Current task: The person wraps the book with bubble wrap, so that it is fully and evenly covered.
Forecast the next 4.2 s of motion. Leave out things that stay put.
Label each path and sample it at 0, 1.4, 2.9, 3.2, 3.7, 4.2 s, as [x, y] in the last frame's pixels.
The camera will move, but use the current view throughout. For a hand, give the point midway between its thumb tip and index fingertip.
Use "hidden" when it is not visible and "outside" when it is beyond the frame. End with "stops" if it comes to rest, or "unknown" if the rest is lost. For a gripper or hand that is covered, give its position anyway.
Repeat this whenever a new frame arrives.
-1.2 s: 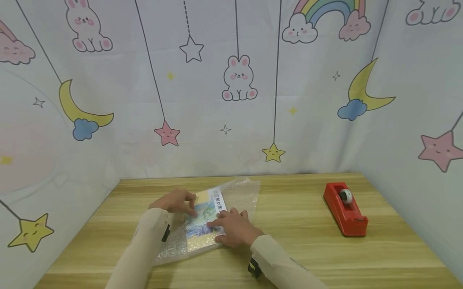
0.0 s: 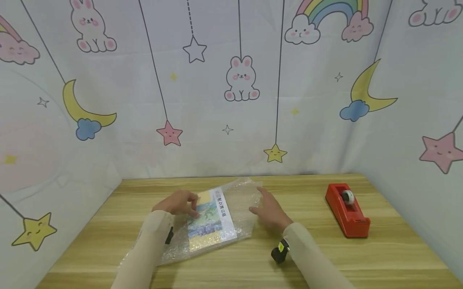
clear bubble wrap sheet: [206, 222] [205, 221] [195, 226] stops
right hand: [249, 196] [238, 199] [210, 210] [209, 214] [212, 222] [208, 219]

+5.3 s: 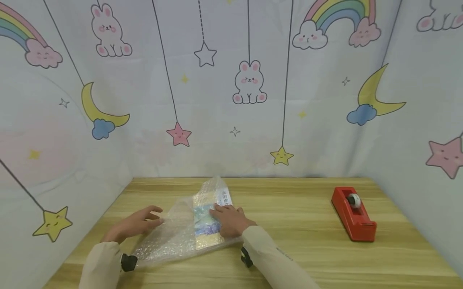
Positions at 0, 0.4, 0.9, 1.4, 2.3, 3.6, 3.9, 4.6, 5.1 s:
clear bubble wrap sheet: [195, 227] [195, 227] [197, 224] [206, 220] [211, 217] [213, 210] stops
left hand: [161, 215] [155, 217] [148, 218] [176, 230] [195, 214] [216, 220] [217, 222] [226, 228] [217, 223]

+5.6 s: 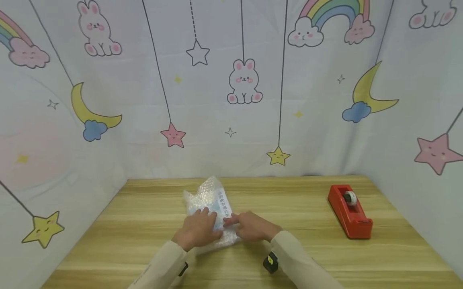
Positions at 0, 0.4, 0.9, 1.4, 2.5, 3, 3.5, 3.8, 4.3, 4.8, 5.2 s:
strip of clear tape: hidden hidden hidden hidden [359, 211] [356, 194] [356, 180] [364, 202] [364, 228] [356, 234] [349, 240]
right hand: [228, 227] [240, 216] [297, 208] [331, 211] [355, 215] [351, 191] [354, 168] [366, 211] [359, 237] unknown

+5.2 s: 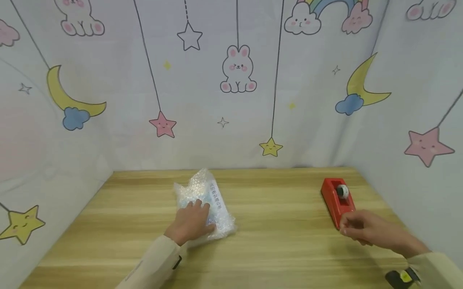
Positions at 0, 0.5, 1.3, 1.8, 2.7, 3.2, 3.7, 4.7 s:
strip of clear tape: [340, 230] [296, 220] [247, 212] [222, 208] [209, 207] [209, 207] [212, 204] [214, 203]
right hand: [337, 230] [298, 219] [250, 213] [229, 206] [210, 206] [209, 206] [213, 202] [217, 200]

